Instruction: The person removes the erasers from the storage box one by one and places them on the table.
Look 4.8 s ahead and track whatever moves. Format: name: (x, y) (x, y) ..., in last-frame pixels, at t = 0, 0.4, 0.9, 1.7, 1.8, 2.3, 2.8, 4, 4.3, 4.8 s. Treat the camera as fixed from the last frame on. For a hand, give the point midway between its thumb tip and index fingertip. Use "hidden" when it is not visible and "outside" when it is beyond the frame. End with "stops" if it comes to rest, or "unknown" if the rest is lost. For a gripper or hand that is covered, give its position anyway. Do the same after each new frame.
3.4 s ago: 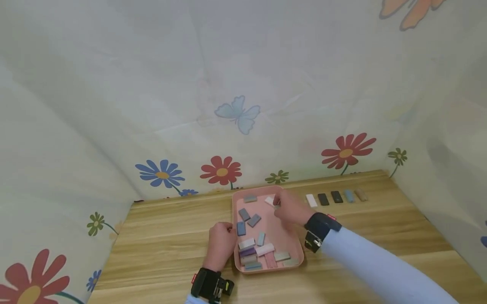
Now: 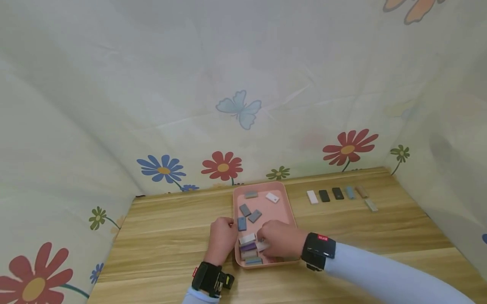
long pale pink eraser: (263, 246) (262, 246) (261, 247) (269, 232) (275, 226) (326, 191) (353, 196) hidden hidden (359, 206)
right hand: (265, 245) (264, 243) (262, 244) (270, 232) (275, 225) (325, 193) (355, 199) (352, 197) (340, 197) (295, 191)

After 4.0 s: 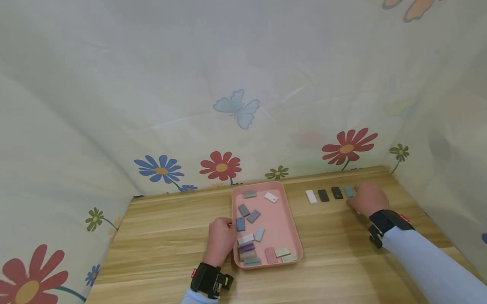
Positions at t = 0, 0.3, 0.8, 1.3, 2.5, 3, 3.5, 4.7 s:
white eraser with a small mark: (271, 197) (271, 197) (271, 197) (271, 197) hidden (272, 202) (323, 187) (340, 200)
right hand: (351, 197) (339, 196) (294, 190) (270, 190) (270, 206) (273, 202) (320, 188) (342, 201)

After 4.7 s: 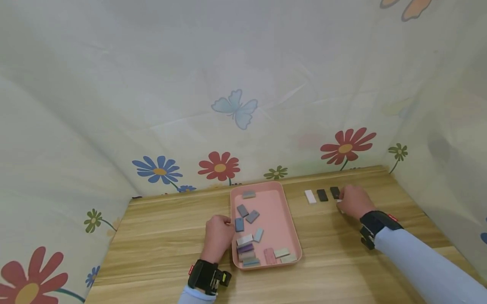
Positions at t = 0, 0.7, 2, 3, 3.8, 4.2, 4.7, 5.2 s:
pale yellow-green eraser: (282, 252) (282, 252) (276, 252) (275, 245) (295, 209) (324, 202) hidden hidden
right hand: (341, 201) (333, 197) (277, 249) (276, 243) (294, 209) (323, 200) (328, 204) (327, 204)

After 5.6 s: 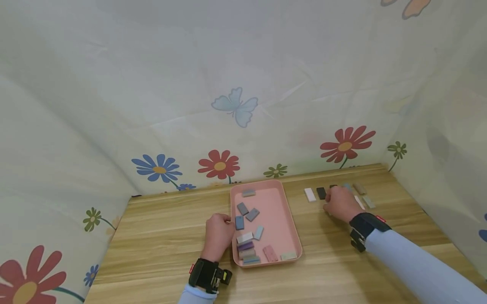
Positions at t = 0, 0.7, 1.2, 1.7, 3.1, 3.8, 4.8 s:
pink eraser: (269, 253) (269, 253) (269, 253) (267, 251) (288, 210) (316, 203) (312, 208)
right hand: (327, 202) (294, 206) (268, 234) (269, 247) (291, 212) (322, 203) (317, 203)

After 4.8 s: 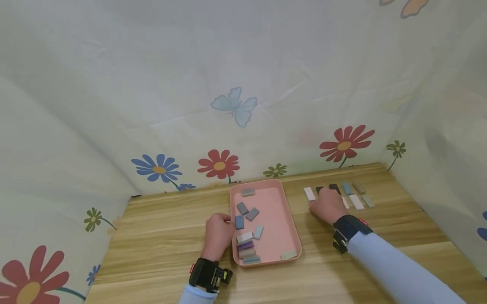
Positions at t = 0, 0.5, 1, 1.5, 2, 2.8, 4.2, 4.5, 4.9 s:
small pale green eraser: (288, 254) (288, 254) (288, 254) (288, 254) (288, 254) (290, 251) (210, 204) hidden hidden
left hand: (237, 218) (237, 218) (237, 217) (246, 212) (276, 231) (287, 246) (218, 203) (217, 209) (215, 211)
right hand: (317, 203) (318, 205) (306, 202) (293, 211) stops

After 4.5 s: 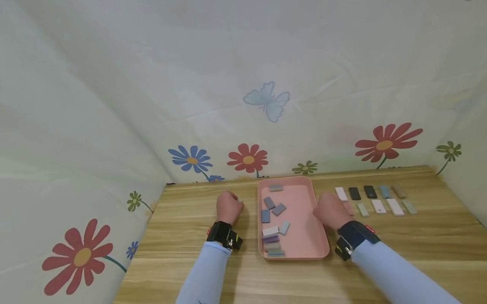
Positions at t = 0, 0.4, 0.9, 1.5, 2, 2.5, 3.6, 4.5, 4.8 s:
dark gray eraser: (279, 209) (279, 209) (279, 209) hidden hidden (287, 213) (231, 187) hidden hidden
left hand: (244, 202) (242, 204) (260, 187) (284, 209) (285, 209) (286, 212) (239, 186) (231, 204) (231, 204)

